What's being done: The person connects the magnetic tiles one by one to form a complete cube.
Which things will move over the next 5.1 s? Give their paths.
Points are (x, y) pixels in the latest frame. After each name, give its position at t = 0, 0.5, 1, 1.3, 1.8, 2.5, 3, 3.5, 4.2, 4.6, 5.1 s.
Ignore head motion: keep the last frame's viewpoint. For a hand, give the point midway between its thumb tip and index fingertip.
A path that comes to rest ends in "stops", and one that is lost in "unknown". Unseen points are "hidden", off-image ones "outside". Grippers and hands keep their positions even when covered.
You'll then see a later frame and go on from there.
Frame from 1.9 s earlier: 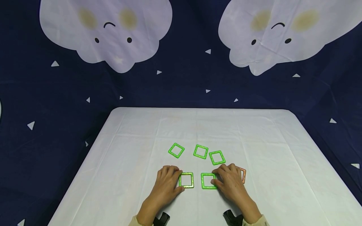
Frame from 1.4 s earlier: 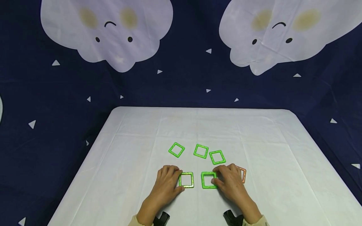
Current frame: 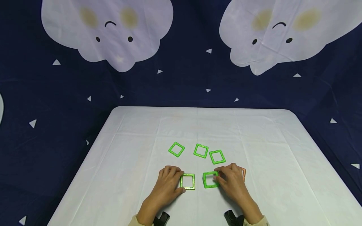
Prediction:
yellow-green square magnetic tile: (187, 181) (188, 182) (189, 182) (190, 182) (193, 183) (197, 184) stops
green square magnetic tile: (211, 180) (213, 177) (213, 175) (213, 173) (212, 170) (209, 168) (207, 167) (203, 168) (201, 170) stops
left hand: (186, 182) (186, 182) (187, 183) (188, 183) (191, 184) (195, 185) (196, 186) (196, 186) (191, 181) (191, 183) (192, 185)
right hand: (215, 175) (218, 175) (219, 172) (219, 171) (219, 170) (215, 167) (212, 167) (208, 169) (206, 170) stops

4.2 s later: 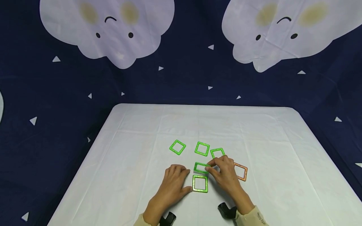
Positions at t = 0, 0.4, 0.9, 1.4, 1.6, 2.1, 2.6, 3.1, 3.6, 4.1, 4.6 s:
left hand: (192, 180) (192, 181) (193, 183) (194, 184) (194, 183) (192, 173) (195, 169) (197, 168) (197, 168) (196, 169) (195, 170)

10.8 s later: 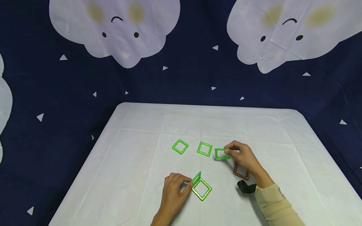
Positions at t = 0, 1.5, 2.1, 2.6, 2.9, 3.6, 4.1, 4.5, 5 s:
green square magnetic tile: (223, 154) (213, 169) (211, 173) (210, 176) (210, 177) stops
right hand: (225, 150) (219, 167) (216, 172) (216, 176) (215, 177) (214, 178) stops

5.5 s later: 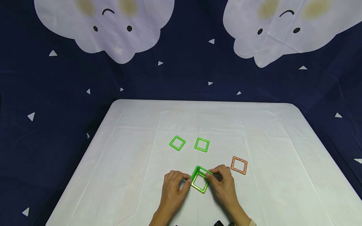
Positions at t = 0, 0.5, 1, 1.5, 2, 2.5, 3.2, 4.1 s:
left hand: (192, 180) (192, 180) (192, 179) (192, 179) (193, 177) (195, 176) (198, 167) (197, 168)
right hand: (208, 174) (208, 174) (208, 173) (209, 172) (208, 170) (208, 169) stops

